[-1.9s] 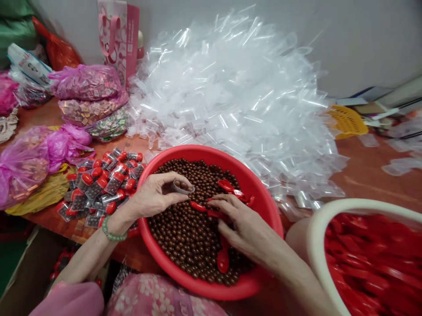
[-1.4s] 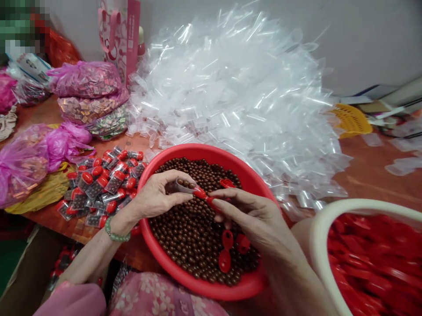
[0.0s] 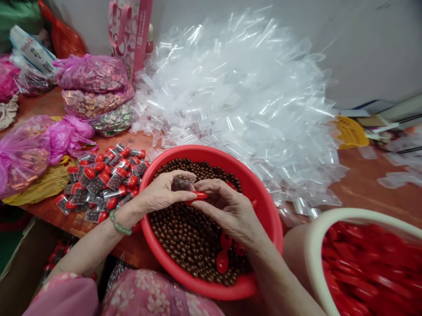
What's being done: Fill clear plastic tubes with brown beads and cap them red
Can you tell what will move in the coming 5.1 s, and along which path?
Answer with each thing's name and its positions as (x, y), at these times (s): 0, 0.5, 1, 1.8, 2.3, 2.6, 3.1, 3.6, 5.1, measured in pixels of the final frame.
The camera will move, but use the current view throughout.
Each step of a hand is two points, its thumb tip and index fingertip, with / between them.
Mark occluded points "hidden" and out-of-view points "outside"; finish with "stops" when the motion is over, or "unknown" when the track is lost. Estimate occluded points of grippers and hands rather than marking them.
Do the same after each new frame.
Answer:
clear plastic tube: (183, 183) (180, 181) (182, 182) (183, 183) (183, 183) (184, 184) (184, 182) (181, 180) (175, 175)
red plastic cap: (198, 196) (215, 188) (196, 186) (186, 172) (192, 174) (190, 176) (201, 177) (198, 159) (178, 167)
left hand: (198, 197)/(198, 178) (175, 199)/(196, 176) (189, 199)/(198, 183) (192, 196)/(198, 192) (194, 194)/(196, 190) (195, 194)/(196, 190) (195, 191)/(195, 188) (184, 178)/(192, 177) (184, 177)/(185, 181)
right hand: (195, 202)/(198, 193) (219, 187)/(224, 187) (197, 191)/(196, 190) (186, 173)/(181, 168) (194, 177)/(187, 174) (194, 177)/(186, 174) (204, 177)/(194, 176) (200, 161)/(197, 155) (171, 187)/(174, 160)

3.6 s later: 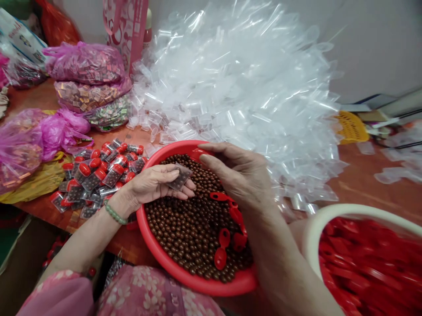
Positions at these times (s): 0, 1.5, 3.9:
red plastic cap: (197, 154) (175, 163) hidden
left hand: (183, 176)/(191, 174) (182, 174)/(183, 178) unknown
right hand: (199, 157)/(196, 151) (168, 184)/(172, 156) (163, 190)/(167, 162)

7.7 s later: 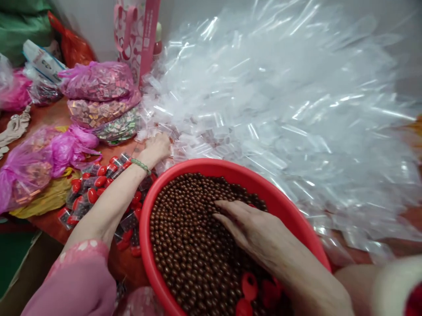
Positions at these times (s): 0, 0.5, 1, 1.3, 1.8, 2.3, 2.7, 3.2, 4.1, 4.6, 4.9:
clear plastic tube: hidden (214, 202) hidden hidden hidden (187, 200) (190, 204) (195, 212) (204, 249) (203, 257) (192, 245)
red plastic cap: hidden hidden hidden hidden hidden hidden hidden hidden (230, 221) (239, 236) (227, 241)
clear plastic tube: hidden hidden (215, 202) (212, 202) (207, 203) (202, 203) (216, 208) (220, 214) hidden hidden hidden
right hand: (218, 210)/(211, 204) (235, 207)/(213, 197) (215, 210)/(216, 204) (210, 205)/(204, 206) (202, 218)/(192, 205) (193, 215)/(187, 201) (197, 222)/(196, 211) (199, 225)/(197, 209) (231, 233)/(224, 222) (240, 248)/(227, 224) (230, 257)/(224, 231)

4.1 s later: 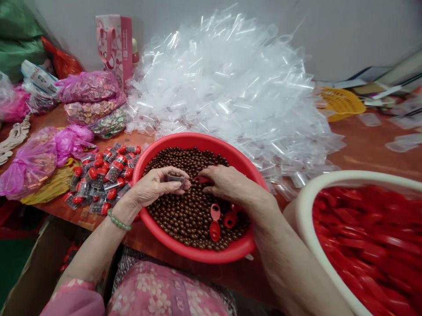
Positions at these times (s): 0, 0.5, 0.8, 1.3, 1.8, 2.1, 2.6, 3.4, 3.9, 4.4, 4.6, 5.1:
clear plastic tube: (175, 180) (175, 185) (168, 181) (160, 176) (163, 177) (164, 177) (169, 180) (169, 183) (165, 182) (161, 180) (161, 179) (160, 183)
red plastic cap: (204, 179) (197, 168) (189, 173) (178, 182) (178, 178) (177, 180) (178, 169) (189, 168) (168, 174) (165, 172) (162, 171) (161, 175)
left hand: (186, 187)/(187, 180) (187, 193)/(189, 184) (182, 188)/(181, 182) (178, 180)/(173, 176) (179, 182)/(174, 176) (178, 183)/(176, 174) (182, 190)/(184, 186) (182, 190)/(181, 188) (181, 191)/(180, 193) (173, 187)/(173, 194) (170, 184)/(172, 190) (169, 187)/(171, 192)
right hand: (206, 187)/(200, 182) (196, 173)/(191, 166) (190, 179)/(189, 170) (181, 190)/(182, 178) (176, 185)/(175, 170) (178, 186)/(171, 172) (176, 171)/(174, 160) (189, 171)/(185, 164) (169, 176)/(166, 169) (160, 191)/(161, 168) (157, 194)/(158, 165) (157, 195)/(157, 170)

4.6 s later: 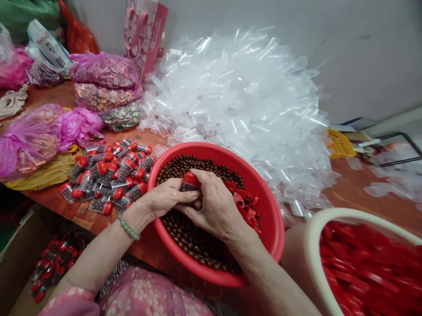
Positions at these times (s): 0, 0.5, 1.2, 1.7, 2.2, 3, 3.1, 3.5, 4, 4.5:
clear plastic tube: (188, 187) (187, 191) (190, 195) (189, 194) (188, 198) (148, 198) (143, 198) (80, 165) hidden hidden
red plastic cap: (191, 178) (190, 183) (195, 189) (191, 187) (190, 191) (150, 188) (145, 187) (83, 159) hidden hidden
clear plastic tube: (196, 205) (195, 208) hidden hidden hidden (183, 225) hidden hidden hidden hidden
left hand: (208, 197)/(199, 201) (207, 201)/(197, 203) (210, 212)/(192, 206) (206, 210)/(198, 205) (210, 217)/(203, 214) unknown
right hand: (176, 202)/(187, 171) (178, 203)/(185, 176) (195, 194)/(194, 189) (179, 211)/(187, 182) (180, 208)/(187, 184) (168, 218)/(173, 189) (165, 220)/(167, 193) (173, 212)/(171, 203) (185, 203)/(181, 197) (188, 198)/(183, 194)

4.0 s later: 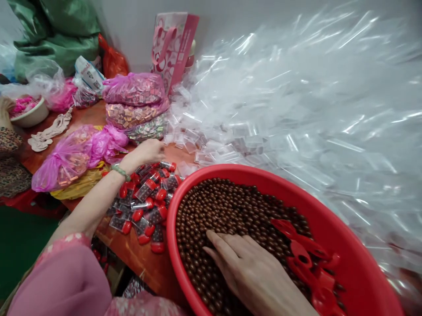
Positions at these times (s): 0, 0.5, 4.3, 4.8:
pair of clear plastic tubes: hidden hidden (191, 109) (243, 205)

